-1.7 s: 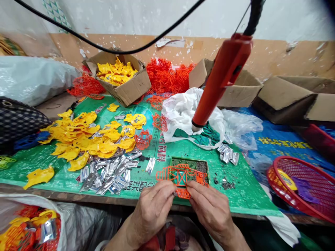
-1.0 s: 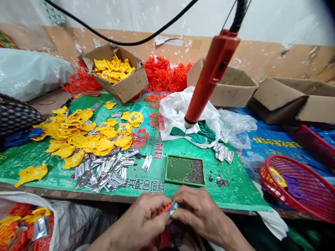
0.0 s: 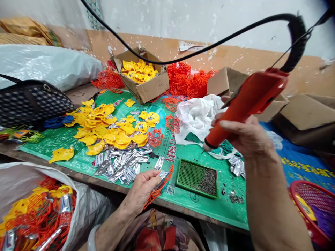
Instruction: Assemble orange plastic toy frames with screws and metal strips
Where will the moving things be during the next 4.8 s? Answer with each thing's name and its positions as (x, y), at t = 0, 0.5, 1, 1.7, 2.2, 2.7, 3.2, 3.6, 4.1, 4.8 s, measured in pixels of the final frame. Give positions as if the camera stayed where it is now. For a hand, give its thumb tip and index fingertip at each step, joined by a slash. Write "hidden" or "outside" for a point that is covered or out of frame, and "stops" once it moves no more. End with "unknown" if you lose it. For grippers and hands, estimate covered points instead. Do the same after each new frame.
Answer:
orange plastic lattice toy frame: (160, 188) (165, 183) (166, 182) (166, 183) (166, 184) (169, 182) (169, 184) (168, 186) (166, 186) (168, 180)
red electric screwdriver: (245, 106) (224, 139) (218, 141) (217, 141) (224, 137) (217, 140) (214, 139) (217, 140) (235, 141) (218, 142)
silver metal strip: (161, 177) (165, 175) (167, 175) (168, 174) (167, 175) (169, 176) (169, 177) (169, 178) (168, 171) (166, 173)
left hand: (166, 177)/(168, 178) (169, 177)/(171, 180) (171, 175)/(171, 182) (170, 177)/(170, 182) (172, 176)/(174, 179) (174, 177)/(175, 182) (174, 178)/(175, 182) (173, 178)/(174, 180) (172, 173)/(172, 173) (170, 175)/(165, 173)
right hand: (220, 122)/(224, 111) (196, 147)/(201, 146) (193, 147)/(201, 144) (192, 148)/(202, 138) (197, 145)/(206, 138) (190, 155)/(198, 140) (181, 157)/(186, 144) (181, 159)/(184, 151) (190, 155)/(197, 138) (192, 150)/(199, 149)

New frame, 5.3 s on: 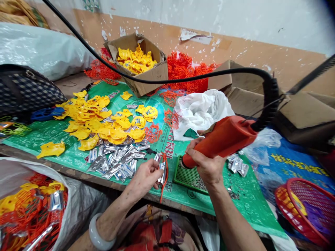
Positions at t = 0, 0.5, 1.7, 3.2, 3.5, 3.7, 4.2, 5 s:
orange plastic lattice toy frame: (164, 178) (164, 178) (162, 181) (161, 205) (158, 186) (146, 181) (135, 177) (148, 185)
red electric screwdriver: (219, 140) (233, 137) (225, 141) hidden (257, 96) (257, 80) stops
silver metal strip: (162, 171) (161, 172) (162, 174) (161, 189) hidden hidden hidden hidden
silver metal strip: (158, 157) (158, 157) (158, 157) (158, 157) (158, 157) (158, 157) (156, 156) (153, 186)
left hand: (165, 171)/(160, 170) (165, 171)/(162, 174) (165, 172)/(162, 174) (166, 187)/(164, 183) (146, 172)/(157, 173) (136, 166)/(150, 171) (138, 170)/(138, 163) (155, 180)/(161, 169)
right hand: (189, 149)/(199, 141) (195, 147)/(205, 140) (175, 161)/(178, 153) unknown

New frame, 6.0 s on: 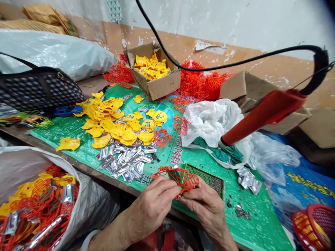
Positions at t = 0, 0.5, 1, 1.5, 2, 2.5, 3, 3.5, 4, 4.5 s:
orange plastic lattice toy frame: (178, 178) (178, 181) (178, 182) (178, 183) (177, 182) (179, 180) (183, 176) (188, 182) (184, 184) (175, 191)
silver metal strip: hidden hidden hidden (174, 171) (174, 171) (175, 165) (183, 160) (190, 168) (177, 170) hidden
silver metal strip: (176, 194) (177, 198) (177, 203) (178, 200) (178, 197) (178, 194) (187, 192) (189, 202) (182, 204) (176, 203)
left hand: (169, 195)/(184, 193) (172, 200)/(183, 194) (170, 202)/(181, 196) (174, 200)/(183, 198) (171, 199)/(181, 197) (171, 194)/(178, 186) (164, 190)/(175, 190) (171, 197)/(182, 199) (173, 199)/(177, 207) (173, 211)/(176, 214)
right hand: (181, 201)/(182, 201) (181, 205)/(181, 205) (180, 208)/(180, 206) (183, 208)/(185, 207) (185, 202)/(179, 195) (184, 196)/(179, 193) (190, 193)/(188, 188) (194, 203)/(193, 196) (187, 206)/(183, 201) (180, 201)/(176, 212)

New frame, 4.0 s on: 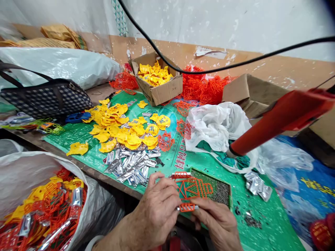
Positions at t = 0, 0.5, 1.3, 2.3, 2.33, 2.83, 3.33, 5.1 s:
orange plastic lattice toy frame: (188, 188) (180, 195) (169, 200) (170, 201) (170, 201) (170, 200) (172, 199) (173, 204)
red electric screwdriver: (277, 122) (277, 122) (287, 109) (241, 152) (241, 152) (239, 152) (266, 153) (266, 168)
silver metal strip: (187, 208) (181, 207) (173, 184) (175, 185) (174, 185) (175, 184) (176, 184) (178, 185)
left hand: (178, 204)/(182, 212) (179, 215)/(182, 219) (177, 190)/(180, 190) (179, 188)/(180, 191) (179, 188)/(180, 191) (178, 189)/(180, 190) (178, 188)/(182, 187) (186, 191)/(186, 189)
right hand: (193, 211)/(188, 205) (185, 205)/(181, 216) (254, 130)/(273, 112) (206, 156)/(216, 144) (206, 155)/(216, 142) (205, 157)/(213, 153) (217, 157)/(229, 146) (204, 172)/(214, 150)

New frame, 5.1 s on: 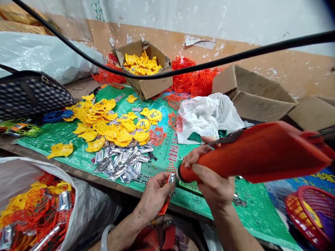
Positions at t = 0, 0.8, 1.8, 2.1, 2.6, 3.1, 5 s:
orange plastic lattice toy frame: (167, 197) (170, 187) (170, 187) (171, 189) (170, 190) (170, 189) (160, 178)
red electric screwdriver: (251, 155) (234, 143) (244, 141) (251, 152) (234, 154) (233, 156) (257, 138)
silver metal strip: (171, 178) (169, 171) (170, 176) (172, 177) (171, 179) (172, 178) (151, 183)
left hand: (179, 183)/(180, 182) (174, 174)/(173, 175) (174, 171)/(169, 174) (176, 173)/(170, 174) (177, 174)/(171, 175) (177, 173)/(171, 174) (161, 167)/(164, 166)
right hand: (194, 164)/(203, 142) (201, 150)/(207, 149) (206, 148)/(216, 137) (212, 162)/(224, 133) (195, 166)/(207, 137) (189, 169)/(195, 150) (219, 143)/(228, 139)

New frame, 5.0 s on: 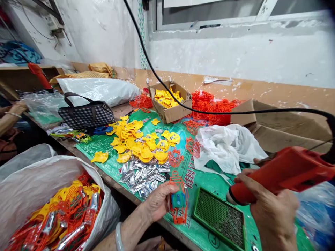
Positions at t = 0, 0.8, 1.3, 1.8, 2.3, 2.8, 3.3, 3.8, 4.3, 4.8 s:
orange plastic lattice toy frame: (178, 199) (169, 201) (157, 201) (160, 199) (164, 191) (180, 188) (185, 189) (190, 189) stops
red electric screwdriver: (277, 174) (275, 142) stops
silver metal strip: (169, 202) (159, 200) hidden hidden hidden hidden hidden hidden hidden hidden
yellow plastic toy shell: hidden hidden hidden hidden (177, 180) (184, 186) (194, 191) (204, 195) (205, 199) (205, 198)
left hand: (180, 188)/(182, 188) (172, 184)/(175, 180) (159, 182)/(160, 181) (159, 186)/(162, 180) (171, 184)/(172, 169) (181, 195)/(189, 178) (187, 200)/(195, 183) (187, 198)/(199, 185) (194, 205)/(206, 193) (190, 205)/(205, 194)
right hand: (240, 174)/(251, 172) (199, 169)/(208, 154) (163, 162)/(164, 164) (164, 161)/(163, 164) (182, 178)/(183, 181) (182, 193)/(184, 179) (193, 205)/(189, 182) (205, 213)/(210, 179) (205, 220)/(211, 185) (202, 216)/(210, 185)

